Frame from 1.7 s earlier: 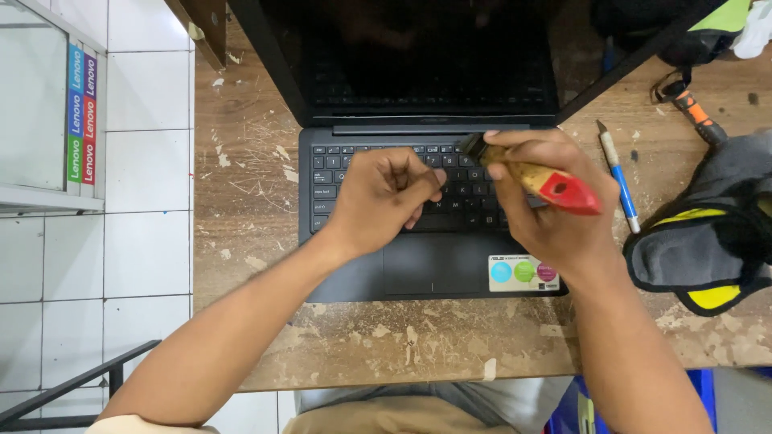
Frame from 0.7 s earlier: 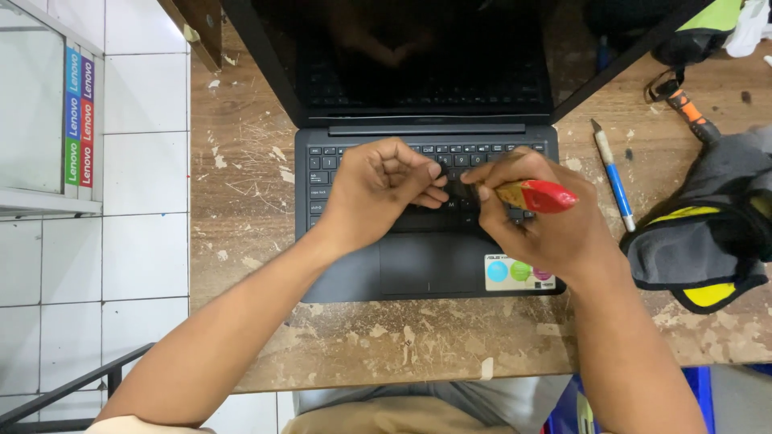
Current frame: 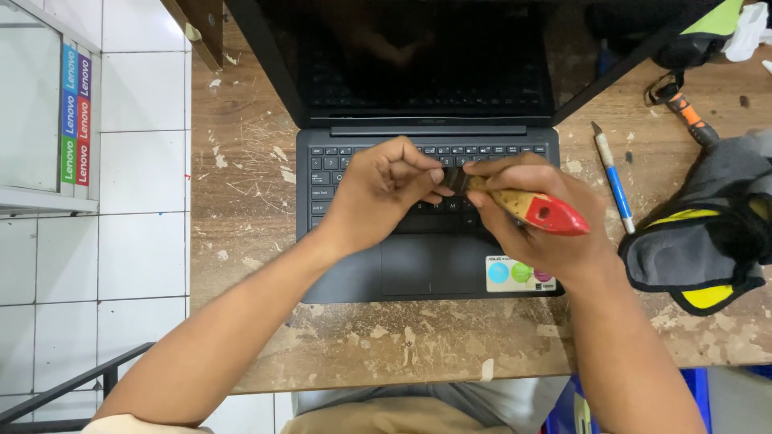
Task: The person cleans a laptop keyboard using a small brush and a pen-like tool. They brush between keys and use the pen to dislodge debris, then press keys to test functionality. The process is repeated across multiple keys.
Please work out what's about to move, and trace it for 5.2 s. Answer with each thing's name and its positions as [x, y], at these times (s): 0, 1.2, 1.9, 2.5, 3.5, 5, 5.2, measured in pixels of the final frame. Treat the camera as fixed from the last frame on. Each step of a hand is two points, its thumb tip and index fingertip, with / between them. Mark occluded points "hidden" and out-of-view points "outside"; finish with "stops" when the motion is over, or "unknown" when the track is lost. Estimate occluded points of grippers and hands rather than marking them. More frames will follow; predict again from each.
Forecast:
small wooden brush with red-tipped handle: [516, 201] [576, 186] [562, 168] [519, 154] [536, 157] stops
small black keycap: [442, 177] [443, 181] [448, 181] hidden [428, 203] [439, 166] hidden
left hand: [440, 175]/[437, 176] [440, 181]/[450, 175] [442, 182]/[450, 174] [434, 166]/[444, 166] [420, 213]/[418, 208] [411, 174]/[414, 173] [412, 174]/[413, 173]
right hand: [471, 194]/[495, 180] [520, 180]/[543, 174] [507, 180]/[529, 167] [500, 165]/[527, 170] [437, 207]/[429, 197] [454, 170]/[446, 160] [452, 169]/[439, 166]

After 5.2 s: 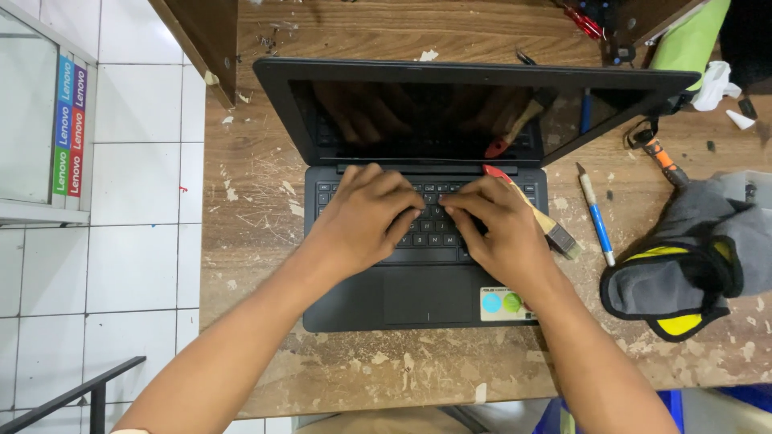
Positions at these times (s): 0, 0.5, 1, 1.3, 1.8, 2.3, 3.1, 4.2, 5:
left hand: [415, 211]/[417, 211] [413, 211]/[414, 209] [411, 209]/[414, 209] [414, 210]/[415, 208] [418, 214]/[417, 213] [406, 206]/[404, 202] [406, 201]/[412, 199] [292, 133]/[293, 98] [288, 138]/[302, 178]
right hand: [452, 207]/[441, 204] [457, 216]/[438, 219] [453, 232]/[435, 224] [453, 248]/[437, 224] [458, 260]/[438, 228] [453, 232]/[444, 232] stops

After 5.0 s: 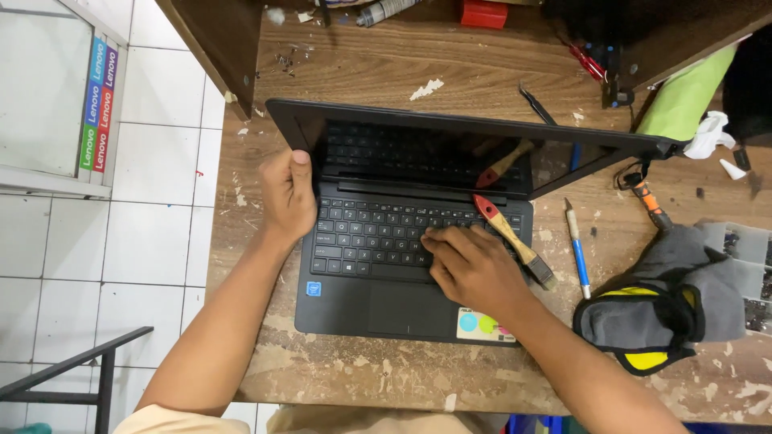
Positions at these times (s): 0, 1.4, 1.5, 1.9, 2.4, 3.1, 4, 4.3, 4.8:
left hand: [294, 151]/[304, 186] [364, 204]/[378, 226] [365, 206]/[379, 228] [367, 207]/[381, 229] [368, 208]/[381, 230] [386, 236]/[403, 245] [388, 237]/[398, 248] [398, 250]/[405, 251] [398, 256]/[414, 247]
right hand: [434, 248]/[424, 247] [441, 256]/[422, 245] [441, 257]/[422, 244] [433, 267]/[414, 244] [438, 263]/[417, 241] [448, 255]/[430, 243] [447, 254]/[430, 245] [441, 257]/[428, 253] [442, 262]/[428, 252]

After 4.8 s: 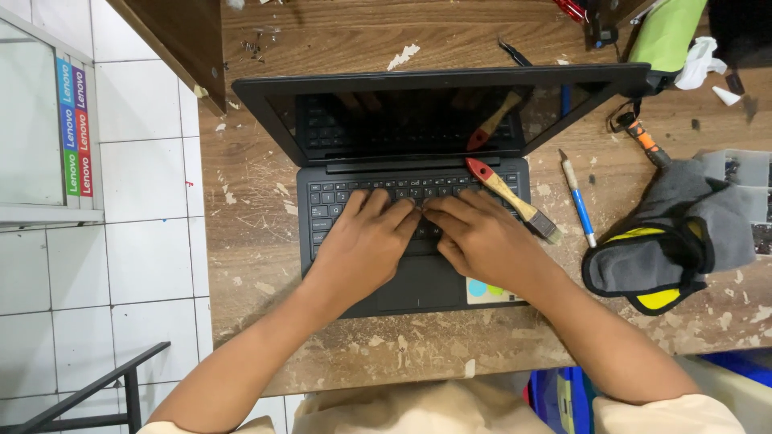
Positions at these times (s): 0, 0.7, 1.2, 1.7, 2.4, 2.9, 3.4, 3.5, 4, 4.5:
blue and white pen-like craft knife: [578, 198] [579, 199] [579, 236] [498, 245] [526, 186] [519, 191] [529, 188] [523, 188] [514, 183] [509, 191]
left hand: [397, 229]/[413, 218] [401, 238]/[416, 207] [410, 234]/[423, 204] [412, 228]/[420, 216] [423, 228]/[424, 211] [429, 235]/[426, 209] [430, 233]/[425, 215] [427, 232]/[424, 218] [425, 241]/[423, 216] [420, 240]/[417, 218]
right hand: [442, 228]/[427, 221] [569, 184]/[583, 182] [564, 213]/[558, 205] [489, 213]/[472, 208] [486, 184]/[479, 177] [481, 189]/[472, 185] [487, 184]/[478, 178] [484, 185]/[475, 181] [476, 186]/[474, 190] [473, 191]/[470, 195]

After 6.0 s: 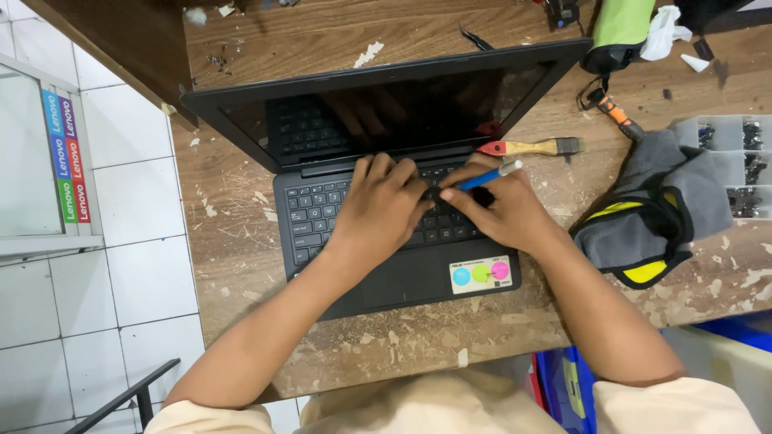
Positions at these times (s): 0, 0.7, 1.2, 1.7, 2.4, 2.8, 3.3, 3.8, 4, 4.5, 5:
right hand: [443, 192]/[444, 187] [508, 179]/[519, 175] [496, 187]/[491, 175] [488, 192]/[483, 178] [483, 186]/[480, 179] stops

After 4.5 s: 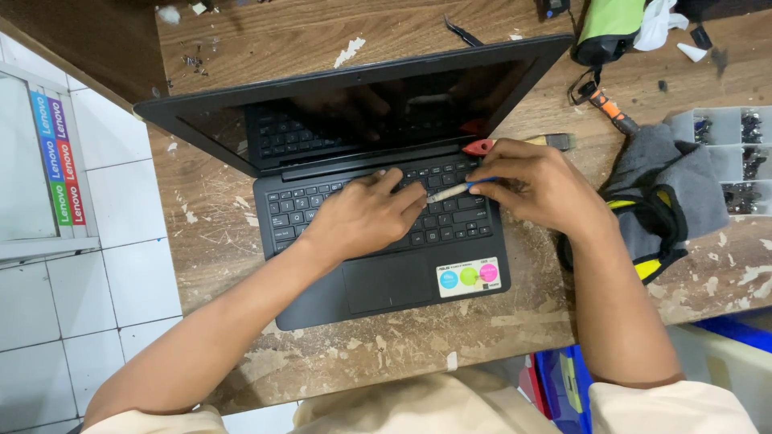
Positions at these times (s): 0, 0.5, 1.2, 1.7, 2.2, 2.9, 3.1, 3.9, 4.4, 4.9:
blue and white pen-like craft knife: [476, 183] [476, 185] [476, 185] [474, 183] [477, 186] [475, 184] [475, 183] [500, 183] [506, 184] [512, 204]
left hand: [404, 199]/[413, 200] [405, 198]/[414, 201] [415, 199]/[411, 193] [415, 202]/[413, 195] [413, 196]/[405, 204] [412, 201]/[414, 200] [413, 200]/[412, 200] [409, 189]/[402, 212] [416, 187]/[411, 198] [400, 188]/[419, 192]
right hand: [472, 185]/[467, 179] [470, 186]/[467, 181] [472, 183]/[469, 180] [472, 184]/[468, 180] [473, 186]/[467, 182] [472, 184]/[468, 180] [469, 183]/[469, 179] [505, 187]/[500, 180] [515, 188]/[507, 182] [515, 216]/[511, 203]

